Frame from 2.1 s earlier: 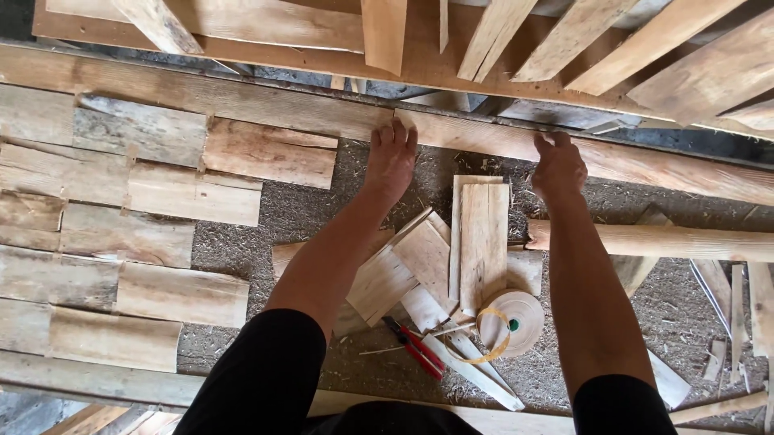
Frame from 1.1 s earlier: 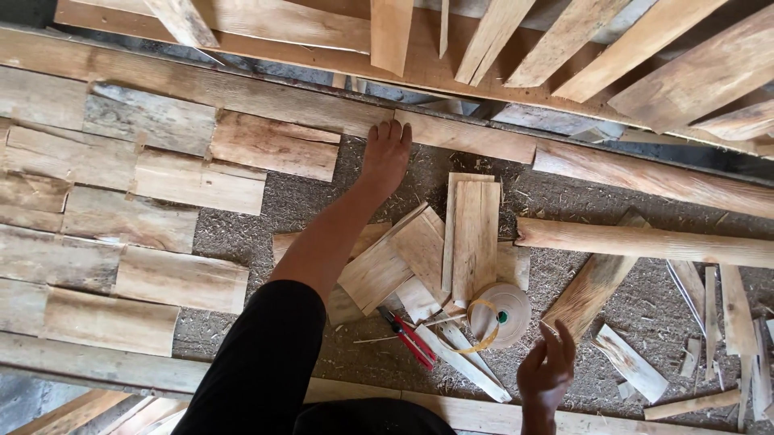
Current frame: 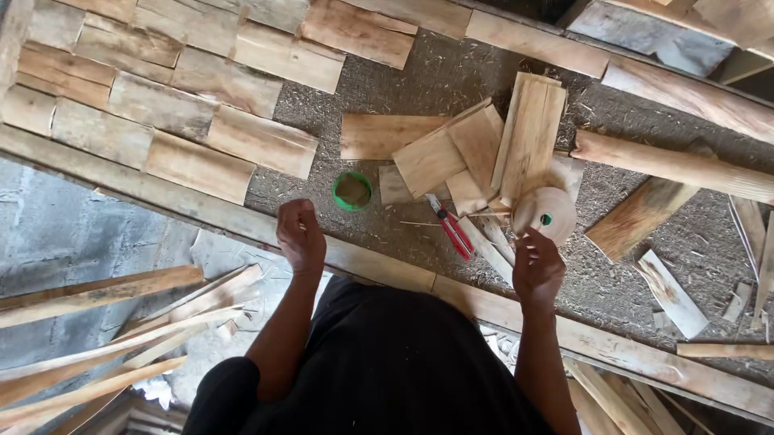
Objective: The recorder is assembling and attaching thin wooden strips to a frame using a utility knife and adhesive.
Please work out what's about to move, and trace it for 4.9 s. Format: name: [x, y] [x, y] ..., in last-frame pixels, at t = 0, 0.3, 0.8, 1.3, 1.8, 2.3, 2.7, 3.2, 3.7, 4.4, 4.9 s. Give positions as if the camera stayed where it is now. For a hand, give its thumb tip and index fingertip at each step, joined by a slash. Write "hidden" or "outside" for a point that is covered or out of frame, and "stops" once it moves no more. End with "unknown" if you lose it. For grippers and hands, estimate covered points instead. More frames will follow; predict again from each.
red utility knife: [452, 230] [452, 230] [434, 227] [489, 304] [526, 310] [502, 265] [487, 255] [480, 251] [467, 248] [481, 257] [482, 251]
left hand: [310, 204]/[312, 208] [346, 226]/[342, 230] [391, 235]/[386, 232] [468, 231]/[472, 230] [474, 224]/[483, 222] [453, 226]/[468, 216] [449, 229]/[466, 217] [444, 230]/[463, 218] [447, 233]/[466, 218] [422, 206]/[429, 196] [430, 201]/[431, 191]
right hand: [521, 244]/[527, 232] [469, 246]/[474, 233] [436, 240]/[445, 222] [484, 312]/[492, 296] [513, 322]/[521, 310] [504, 267]/[505, 248] [497, 256]/[492, 240] [493, 256]/[486, 239] [483, 257]/[476, 242] [493, 264]/[488, 248] [488, 257]/[488, 239]

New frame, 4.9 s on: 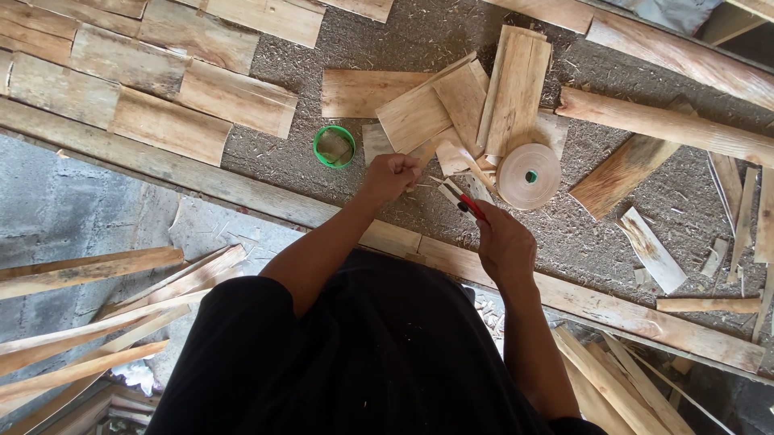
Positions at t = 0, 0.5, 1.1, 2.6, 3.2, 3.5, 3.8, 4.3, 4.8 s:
red utility knife: [470, 205] [459, 191] [450, 190] [460, 203] [476, 214] [488, 228] stops
short piece of brown paper tape: hidden hidden hidden [419, 178] [398, 177] [396, 185] [384, 184] [337, 166] [324, 145]
left hand: [417, 171]/[418, 161] [421, 175]/[419, 166] [420, 187]/[430, 170] [423, 189]/[428, 159] [400, 184]/[396, 164] [393, 182]/[390, 175] [382, 180]/[379, 177] [338, 167]/[334, 165] [317, 149]/[311, 133]
right hand: [477, 220]/[476, 202] [468, 204]/[465, 186] [461, 201]/[454, 185] [469, 212]/[465, 204] [481, 218]/[488, 213] [437, 203]/[441, 194] [384, 184]/[390, 184] [341, 168]/[344, 167] [333, 146]/[341, 136]

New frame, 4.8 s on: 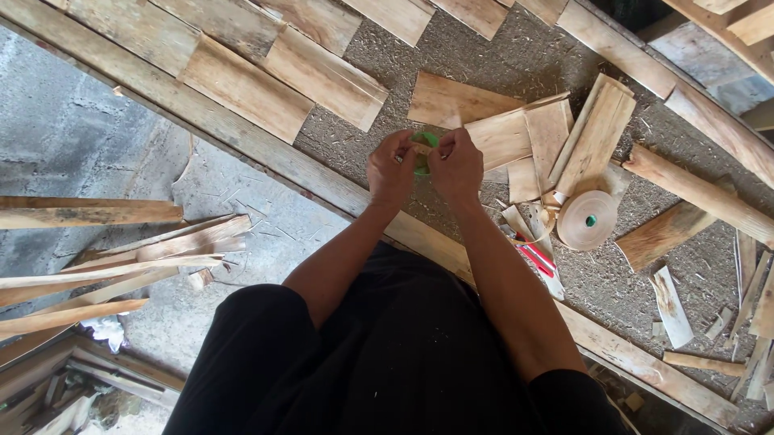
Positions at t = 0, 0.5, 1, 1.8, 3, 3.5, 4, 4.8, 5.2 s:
short piece of brown paper tape: [422, 147] [417, 145] [421, 150] [422, 149] [430, 157] [434, 158] [433, 157] [435, 155] [447, 157]
left hand: [412, 149]/[411, 132] [423, 150]/[407, 137] [419, 148]/[410, 138] [425, 148]/[409, 145] [418, 159]/[418, 138] [430, 150]/[421, 122] [426, 158]/[421, 121] [428, 158]/[421, 119] [439, 158]/[441, 112]
right hand: [433, 151]/[444, 144] [427, 147]/[442, 143] [435, 156]/[447, 150] [429, 149]/[443, 149] [443, 152]/[451, 136] [432, 154]/[445, 150] [435, 148]/[444, 150] [446, 146]/[457, 142] [460, 157]/[457, 145]

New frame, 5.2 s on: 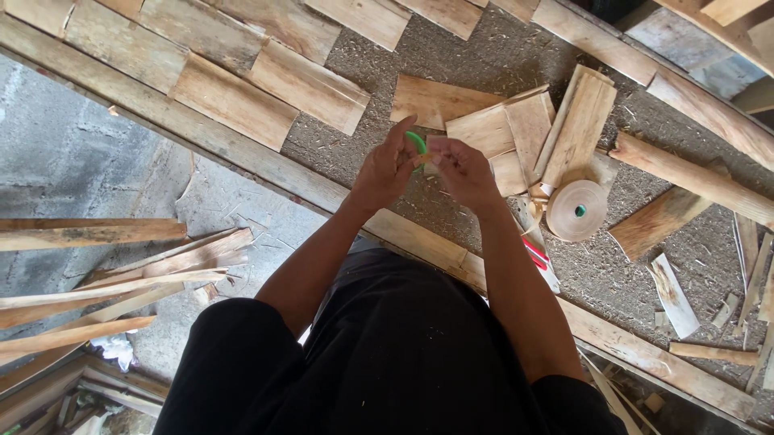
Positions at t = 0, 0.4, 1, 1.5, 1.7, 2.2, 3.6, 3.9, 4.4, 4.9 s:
short piece of brown paper tape: [422, 158] [473, 166] [518, 154] [570, 87] [574, 55] [568, 7] [528, 6] [528, 6] outside outside
left hand: [414, 159]/[410, 115] [459, 167]/[459, 118] [504, 153]/[507, 108] [516, 92]/[519, 66] [513, 79]/[516, 50] [523, 54]/[513, 9] [517, 45]/[525, 7] stops
right hand: [436, 158]/[432, 146] [482, 167]/[479, 166] [522, 156]/[521, 159] [578, 95]/[576, 97] [585, 66]/[582, 64] [566, 15]/[566, 18] [535, 19]/[540, 30] [533, 20]/[538, 30] [551, 7]/[552, 2] [545, 32]/outside

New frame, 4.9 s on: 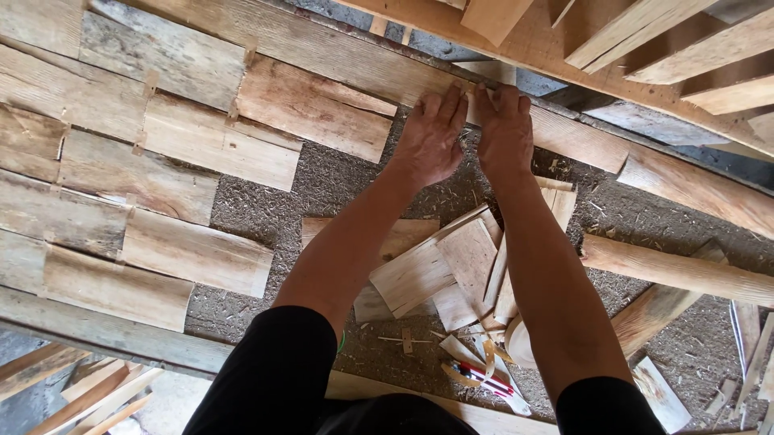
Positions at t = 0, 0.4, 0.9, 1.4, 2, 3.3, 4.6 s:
left hand: [458, 144]/[460, 93] [454, 139]/[459, 88] [457, 126]/[448, 104] [457, 129]/[448, 109] [456, 123]/[447, 89] [389, 224]/[377, 187] [313, 373]/[302, 358]
right hand: [492, 126]/[479, 84] [487, 134]/[474, 79] [485, 131]/[473, 81] [480, 130]/[474, 78] [477, 127]/[480, 76] [495, 163]/[497, 124] [433, 343]/[415, 318]

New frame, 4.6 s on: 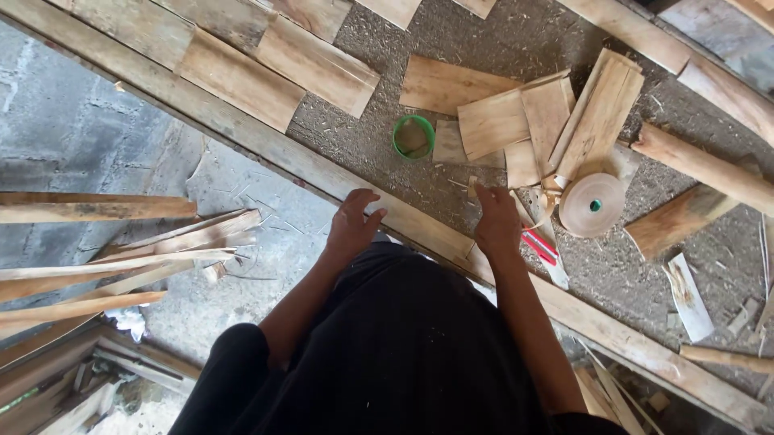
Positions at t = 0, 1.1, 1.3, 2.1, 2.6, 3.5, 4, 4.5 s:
short piece of brown paper tape: [473, 187] [428, 166] [423, 163] [416, 137] [418, 134] [418, 136] [426, 143] [423, 145]
left hand: [382, 210]/[375, 196] [425, 159]/[422, 152] [417, 161]/[413, 161] [408, 133]/[404, 124] [417, 134]/[404, 125] [421, 136]/[403, 126] [412, 131]/[400, 129] [413, 141]/[413, 128]
right hand: [489, 216]/[478, 189] [435, 167]/[429, 162] [430, 167]/[424, 159] [425, 137]/[435, 134] [420, 136]/[431, 136] [422, 135]/[437, 140] [432, 143]/[445, 141] [433, 143]/[446, 136]

